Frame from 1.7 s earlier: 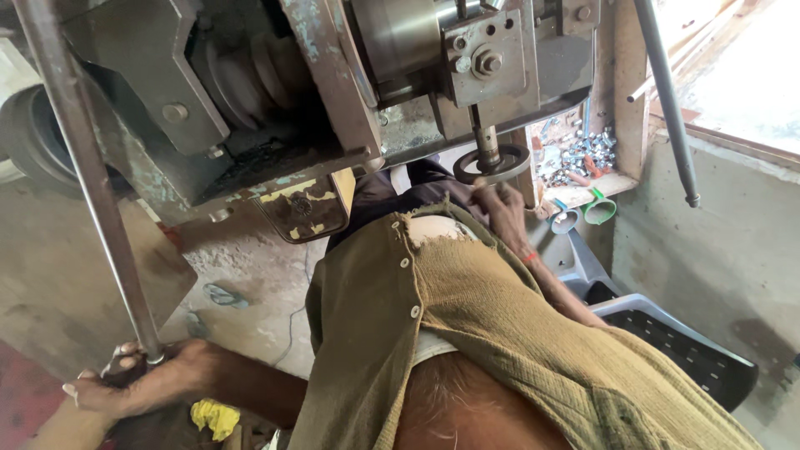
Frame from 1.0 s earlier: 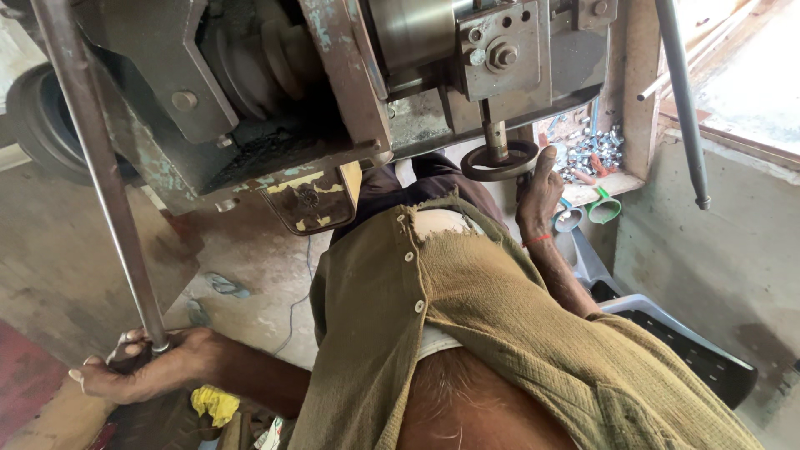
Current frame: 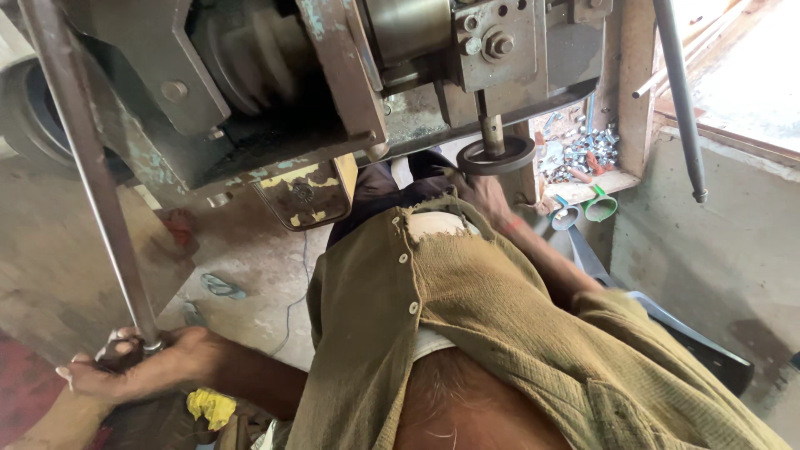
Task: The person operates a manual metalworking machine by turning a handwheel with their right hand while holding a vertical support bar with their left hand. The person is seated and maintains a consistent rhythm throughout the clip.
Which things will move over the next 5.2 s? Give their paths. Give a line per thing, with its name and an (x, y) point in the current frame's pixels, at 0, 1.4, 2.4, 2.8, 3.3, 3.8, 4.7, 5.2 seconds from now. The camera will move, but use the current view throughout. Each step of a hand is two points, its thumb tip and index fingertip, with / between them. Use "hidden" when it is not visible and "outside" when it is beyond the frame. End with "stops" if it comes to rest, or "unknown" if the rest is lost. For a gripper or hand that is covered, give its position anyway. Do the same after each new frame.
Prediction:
left hand: (88, 383)/(66, 362) (69, 381)/(84, 357) (70, 378)/(83, 355) (75, 378)/(73, 349) (80, 383)/(57, 365) (63, 377)/(69, 357) (64, 380)/(78, 358) (76, 385)/(65, 358)
right hand: (458, 170)/(460, 172) (481, 176)/(479, 182) (489, 172)/(490, 196) (517, 181)/(508, 186) (468, 166)/(474, 171) (463, 182)/(463, 183) (555, 137)/(524, 172) (500, 155)/(496, 154)

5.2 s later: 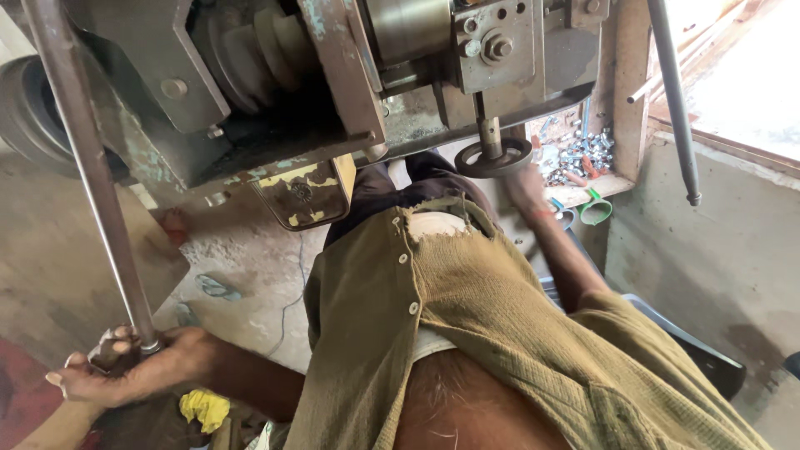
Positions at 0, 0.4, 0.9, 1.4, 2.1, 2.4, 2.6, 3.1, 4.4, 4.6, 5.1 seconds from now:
long steel lever with black knob: (98, 179) (119, 181) (102, 178) (99, 180) (106, 182) (105, 182) (107, 181) (104, 181) (101, 179) (100, 178) (128, 170)
left hand: (73, 386)/(62, 359) (158, 332)/(99, 382) (73, 387)/(69, 358) (65, 385)/(63, 359) (73, 386)/(66, 359) (82, 386)/(57, 365) (129, 355)/(73, 372) (68, 387)/(60, 358) (74, 386)/(49, 364) (74, 387)/(50, 362) (84, 360)/(77, 346)
right hand: (499, 157)/(495, 156) (489, 167)/(483, 162) (502, 185)/(495, 184) (525, 157)/(499, 171) (505, 171)/(493, 183) (518, 162)/(510, 161) (474, 195)/(467, 195) (467, 179)/(461, 184) (555, 140)/(517, 156) (557, 141)/(513, 160) (575, 136)/(531, 158)

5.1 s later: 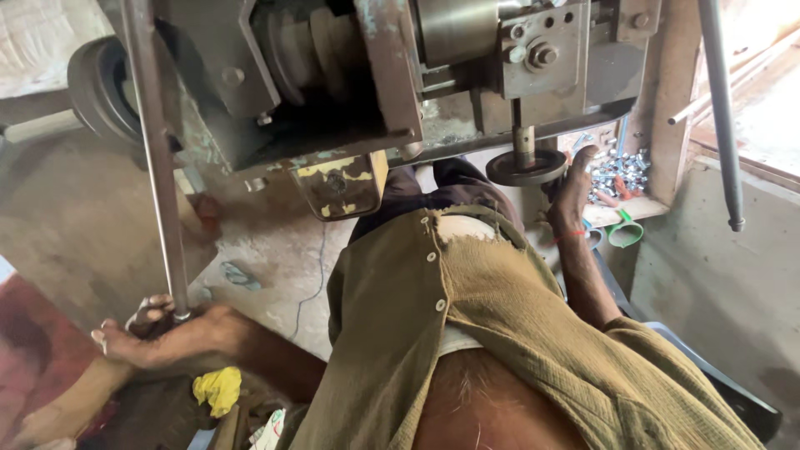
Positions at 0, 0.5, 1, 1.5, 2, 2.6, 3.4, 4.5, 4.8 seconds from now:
long steel lever with black knob: (160, 160) (144, 169) (147, 162) (142, 162) stops
left hand: (107, 339)/(101, 325) (98, 360)/(90, 335) (108, 373)/(83, 377) (128, 354)/(91, 358) (100, 366)/(99, 340) (92, 361)/(101, 340) (103, 362)/(95, 341) stops
right hand: (594, 149)/(549, 170) (480, 186)/(480, 199) (491, 185)/(490, 177) (501, 197)/(492, 199) (527, 176)/(513, 193) (582, 154)/(551, 151) (490, 187)/(487, 181) (540, 183)/(527, 184) (506, 190)/(497, 196)

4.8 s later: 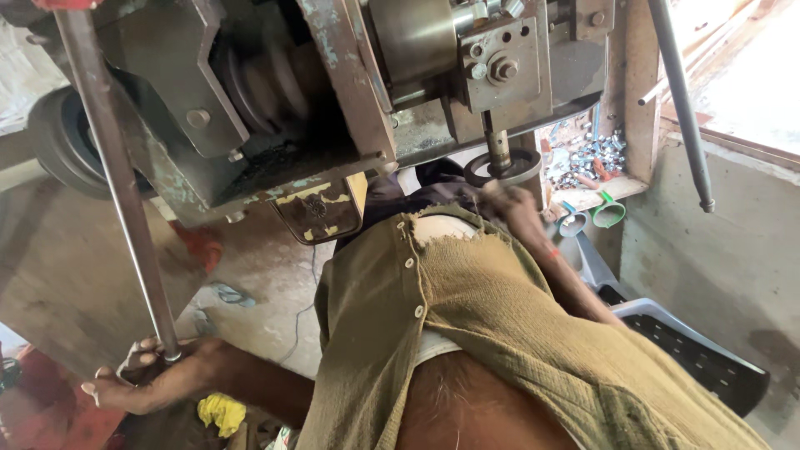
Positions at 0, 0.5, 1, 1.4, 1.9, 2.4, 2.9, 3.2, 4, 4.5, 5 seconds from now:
long steel lever with black knob: (122, 190) (122, 186) (121, 186) (121, 186) (120, 187) (140, 185) (129, 190) (127, 192) (123, 185) stops
left hand: (95, 393)/(96, 369) (94, 390)/(99, 366) (94, 389)/(92, 367) (89, 389)/(100, 366) (130, 374)/(93, 372) (147, 372)/(109, 380) (104, 395)/(99, 368) (113, 393)/(90, 377) (101, 393)/(96, 366) (92, 390)/(105, 365) (91, 388)/(95, 369)
right hand: (491, 190)/(484, 196) (564, 149)/(526, 153) (566, 145)/(521, 153) (565, 154)/(519, 153) (523, 189)/(510, 191) (486, 177)/(484, 177) (521, 173)/(513, 164) (520, 172)/(505, 187) (567, 142)/(533, 145) (551, 158)/(518, 169) (515, 192)/(505, 200)

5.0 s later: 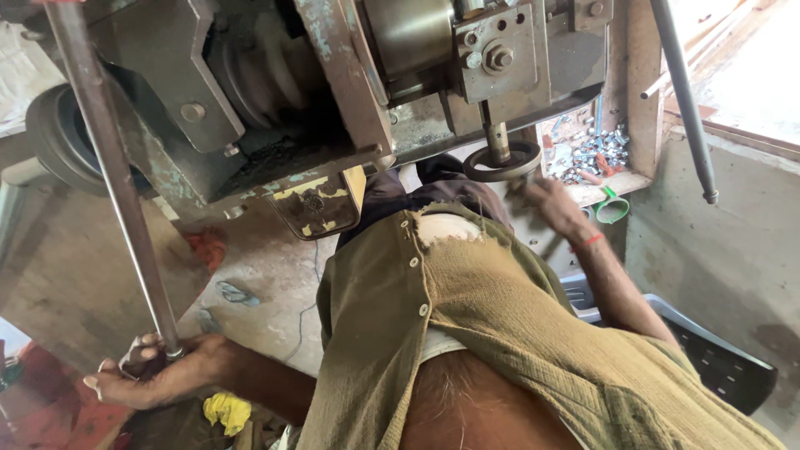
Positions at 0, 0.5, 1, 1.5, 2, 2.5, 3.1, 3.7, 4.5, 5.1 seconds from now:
left hand: (94, 387)/(98, 369) (151, 360)/(114, 378) (92, 389)/(111, 367) (97, 389)/(111, 364) (95, 390)/(106, 365) (99, 388)/(111, 364) (93, 392)/(115, 369) (97, 389)/(107, 369) (109, 390)/(106, 364) (100, 390)/(103, 367)
right hand: (516, 187)/(505, 195) (475, 170)/(477, 171) (485, 173)/(480, 170) (566, 140)/(531, 144) (568, 134)/(537, 137) (525, 163)/(507, 187) (468, 186)/(471, 183) (523, 180)/(512, 180) (569, 137)/(526, 161) (562, 133)/(516, 151)

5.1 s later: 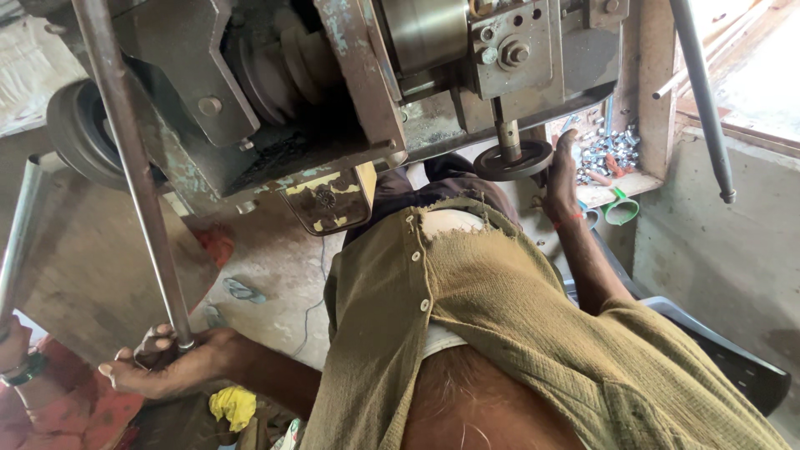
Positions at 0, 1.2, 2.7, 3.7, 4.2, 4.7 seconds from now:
left hand: (110, 377)/(113, 355) (137, 366)/(116, 363) (105, 373)/(118, 352) (146, 355)/(115, 376) (103, 374)/(114, 359) (111, 374)/(109, 352)
right hand: (572, 131)/(525, 149) (492, 186)/(488, 196) (572, 136)/(530, 147) (503, 163)/(497, 164) (473, 179)/(478, 181) (577, 133)/(530, 152)

